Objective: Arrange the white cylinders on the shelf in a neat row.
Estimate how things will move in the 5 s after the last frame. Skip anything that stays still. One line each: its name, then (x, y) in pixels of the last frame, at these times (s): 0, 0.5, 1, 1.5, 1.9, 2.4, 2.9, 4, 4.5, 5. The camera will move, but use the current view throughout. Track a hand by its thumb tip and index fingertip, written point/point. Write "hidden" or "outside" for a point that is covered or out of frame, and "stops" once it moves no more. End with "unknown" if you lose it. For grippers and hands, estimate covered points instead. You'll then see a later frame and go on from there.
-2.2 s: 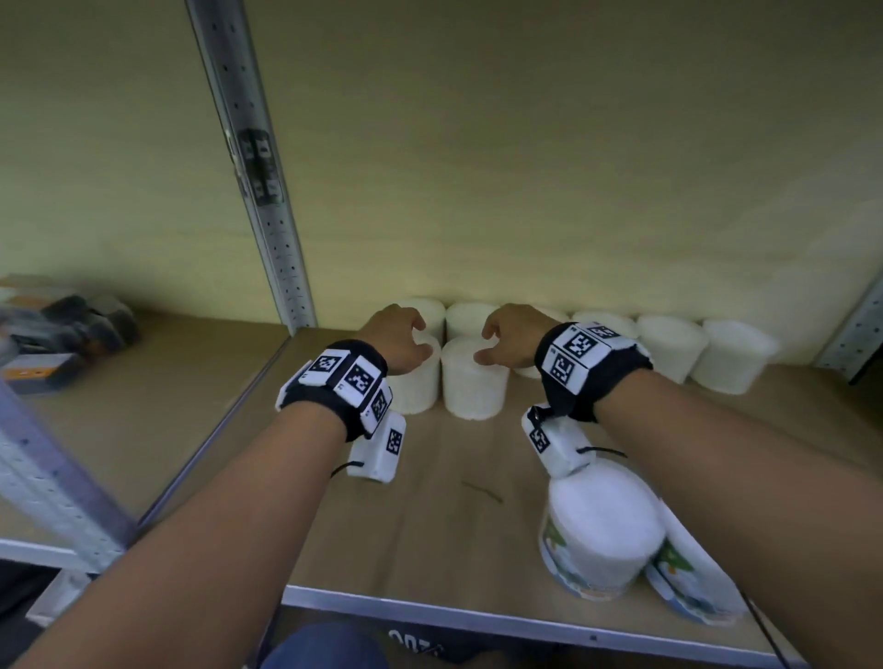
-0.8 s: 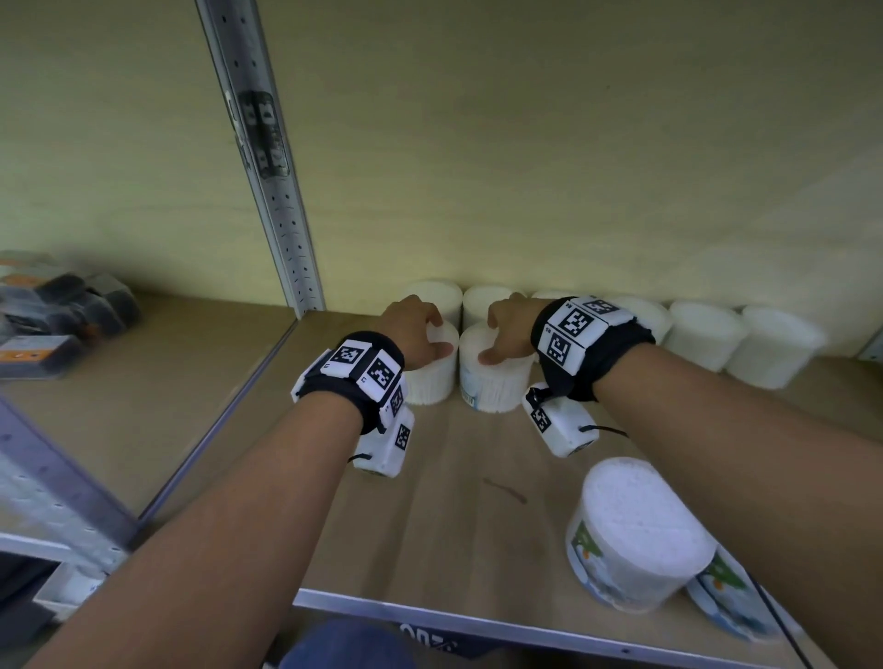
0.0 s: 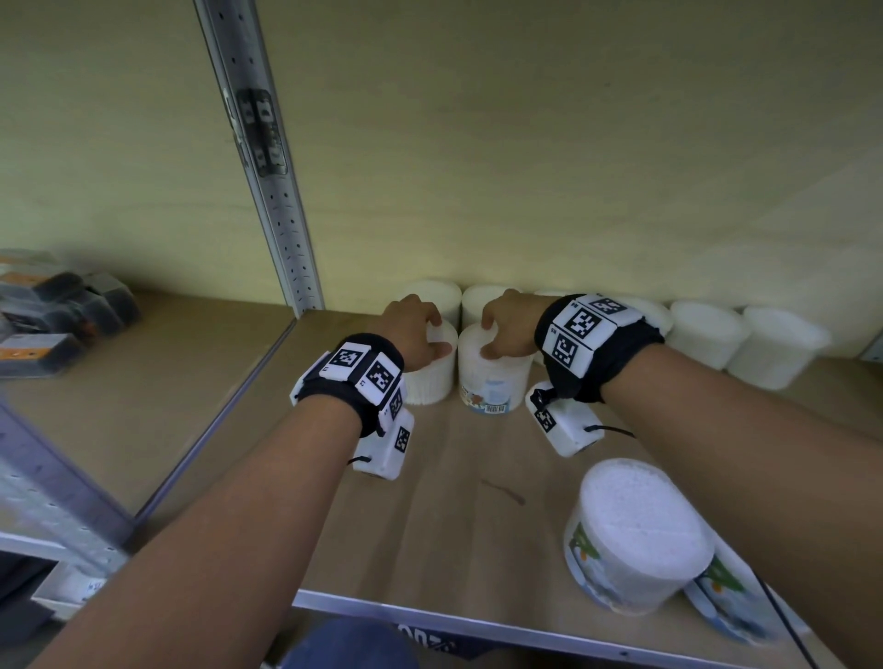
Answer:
left hand: (447, 345)/(435, 321) (449, 344)/(435, 321) (448, 345)/(436, 321) (447, 348)/(439, 321) (424, 352)/(450, 325) (441, 345)/(431, 314) (413, 341)/(446, 320) (440, 332)/(428, 313) (433, 345)/(433, 316) (444, 347)/(430, 320)
right hand: (484, 349)/(486, 321) (505, 357)/(479, 325) (478, 354)/(496, 321) (474, 354)/(491, 323) (476, 367)/(481, 330) (494, 355)/(493, 323) (481, 363)/(490, 316) unknown

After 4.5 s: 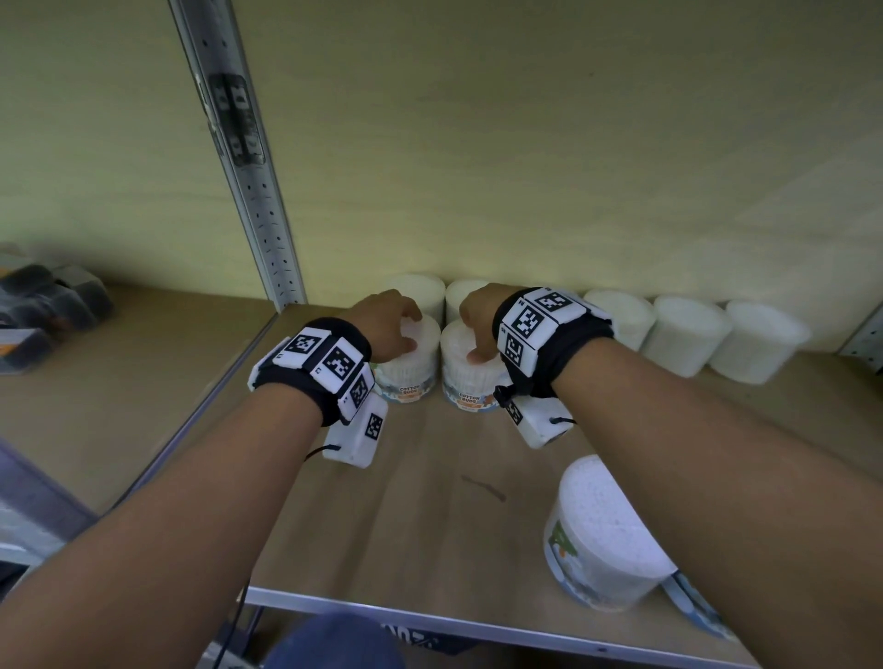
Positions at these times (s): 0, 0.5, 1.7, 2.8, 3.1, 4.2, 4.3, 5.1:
white cylindrical tub with printed label: (407, 364) (406, 364) (363, 426) (384, 546) (386, 544) hidden hidden hidden
white cylindrical tub with printed label: (470, 370) (470, 370) (451, 419) (494, 555) (500, 549) hidden hidden hidden
left hand: (414, 340)/(415, 311) (425, 342)/(412, 315) (380, 406)/(380, 366) (410, 519)/(415, 460) (420, 477)/(441, 429) (730, 308)/(705, 280) (728, 309)/(702, 280) (720, 324)/(697, 299)
right hand: (463, 369)/(470, 328) (465, 364)/(471, 328) (450, 416)/(452, 375) (492, 546)/(481, 461) (491, 505)/(489, 445) (778, 309)/(776, 298) (767, 312)/(770, 297) (762, 324)/(762, 302)

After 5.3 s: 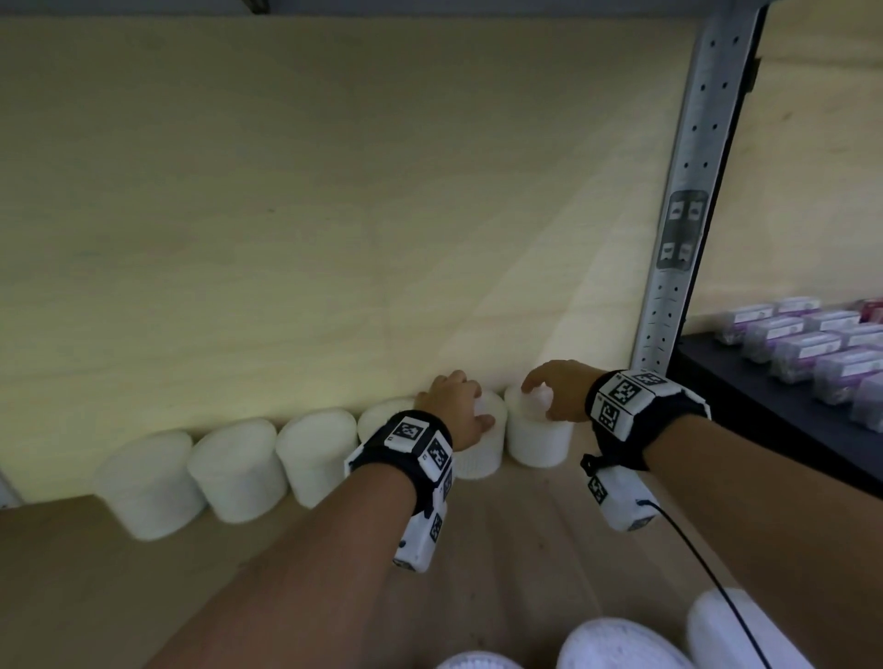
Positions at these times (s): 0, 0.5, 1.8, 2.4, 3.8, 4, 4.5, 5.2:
right hand: (547, 405)/(527, 381) (521, 406)/(533, 378) (551, 400)/(522, 383) (534, 412)/(527, 382) (524, 405)/(526, 376) stops

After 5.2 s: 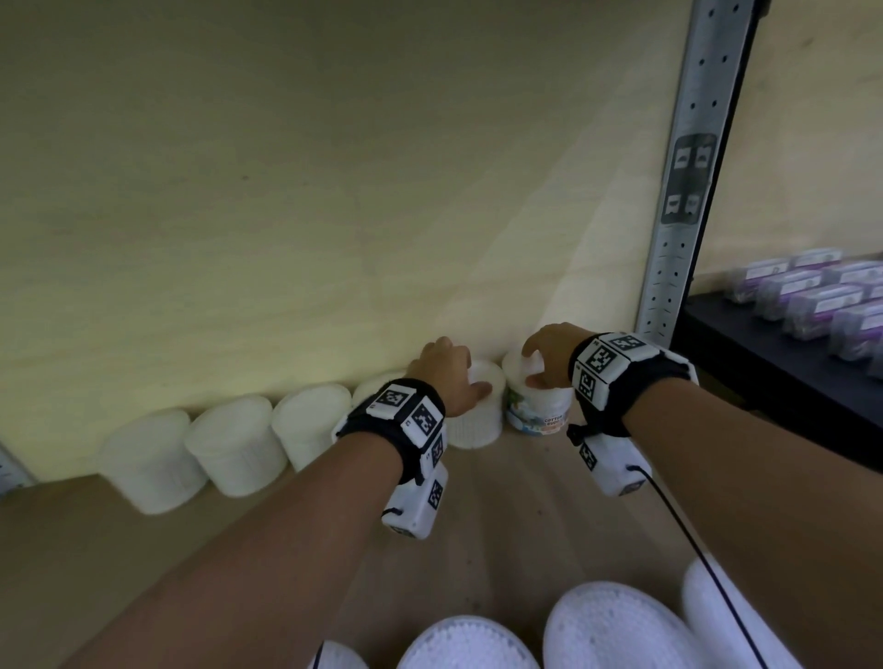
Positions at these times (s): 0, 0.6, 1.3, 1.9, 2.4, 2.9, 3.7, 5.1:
white cylindrical tub with printed label: (476, 411) (473, 410) (473, 410) (477, 410) (477, 411) (480, 412) (563, 544) (530, 554)
white cylindrical tub with printed label: (537, 396) (536, 397) (536, 395) (536, 397) (536, 396) (538, 397) (624, 502) hidden
left hand: (490, 383)/(464, 363) (461, 378)/(481, 359) (477, 388)/(476, 359) (493, 383)/(466, 364) (485, 387)/(474, 356) (489, 390)/(478, 360) (581, 532)/(555, 473) (362, 463)/(360, 420)
right hand: (522, 377)/(525, 345) (521, 375)/(525, 345) (520, 372)/(530, 351) (521, 375)/(528, 349) (522, 373)/(530, 351) (524, 384)/(534, 360) (631, 510)/(611, 441) (458, 444)/(456, 410)

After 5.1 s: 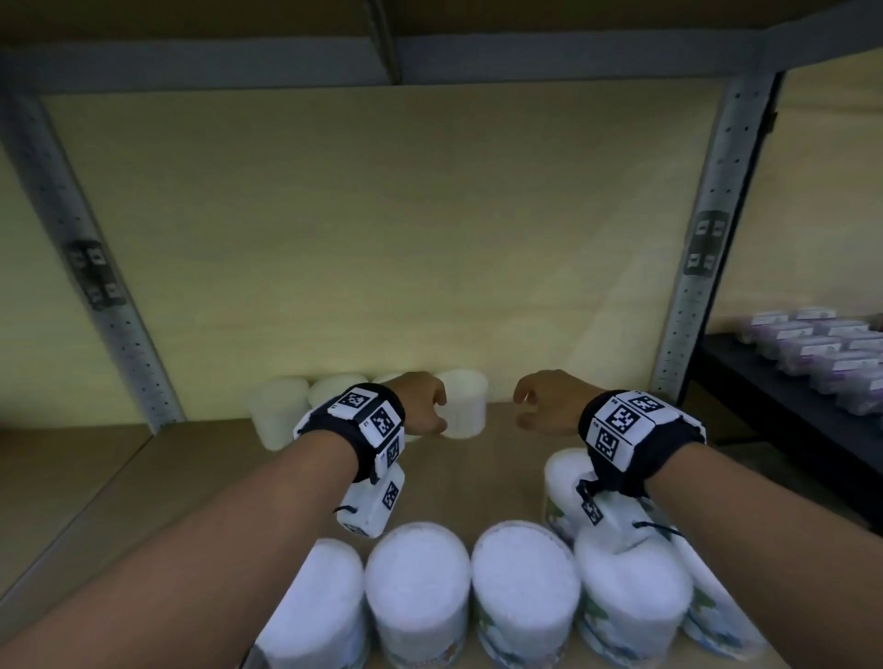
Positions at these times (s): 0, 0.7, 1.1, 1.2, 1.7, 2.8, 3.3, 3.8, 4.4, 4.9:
white cylindrical tub with printed label: (396, 381) (396, 381) (396, 381) (396, 381) (396, 381) (396, 381) (396, 381) (396, 381) (396, 381) (402, 408)
left hand: (451, 421)/(445, 395) (408, 390)/(400, 371) (409, 390)/(400, 373) (409, 391)/(400, 374) (409, 390)/(400, 373) (409, 390)/(400, 372) (408, 391)/(401, 373) (409, 390)/(402, 374) stops
right hand: (520, 415)/(517, 395) (457, 386)/(466, 372) (461, 390)/(466, 375) (470, 387)/(461, 373) (444, 389)/(461, 372) (458, 378)/(451, 363) (452, 393)/(451, 370) (458, 391)/(450, 370) (446, 388)/(455, 365) (452, 390)/(453, 365)

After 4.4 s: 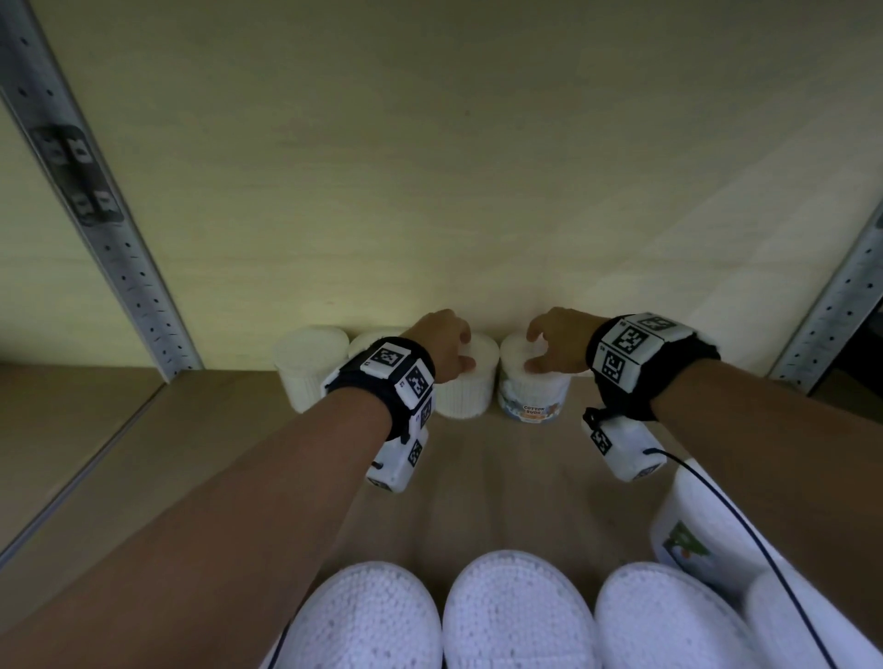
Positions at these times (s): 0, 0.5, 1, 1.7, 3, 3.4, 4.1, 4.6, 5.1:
white cylindrical tub with printed label: (466, 382) (467, 381) (468, 383) (467, 382) (468, 382) (469, 386) (504, 489) (511, 505) (496, 500)
white cylindrical tub with printed label: (533, 382) (535, 381) (534, 382) (534, 383) (532, 383) (535, 388) (576, 486) (612, 518) (576, 526)
left hand: (473, 358)/(462, 335) (467, 360)/(471, 336) (482, 350)/(472, 327) (452, 356)/(481, 335) (487, 356)/(462, 334) (487, 363)/(468, 340) (520, 488)/(501, 448) (526, 515)/(508, 468) (378, 416)/(381, 372)
right hand: (521, 358)/(530, 329) (529, 361)/(526, 328) (534, 361)/(538, 344) (534, 363)/(538, 344) (537, 362)/(537, 344) (539, 377)/(537, 347) (566, 493)/(562, 429) (610, 528)/(599, 464) (486, 400)/(475, 393)

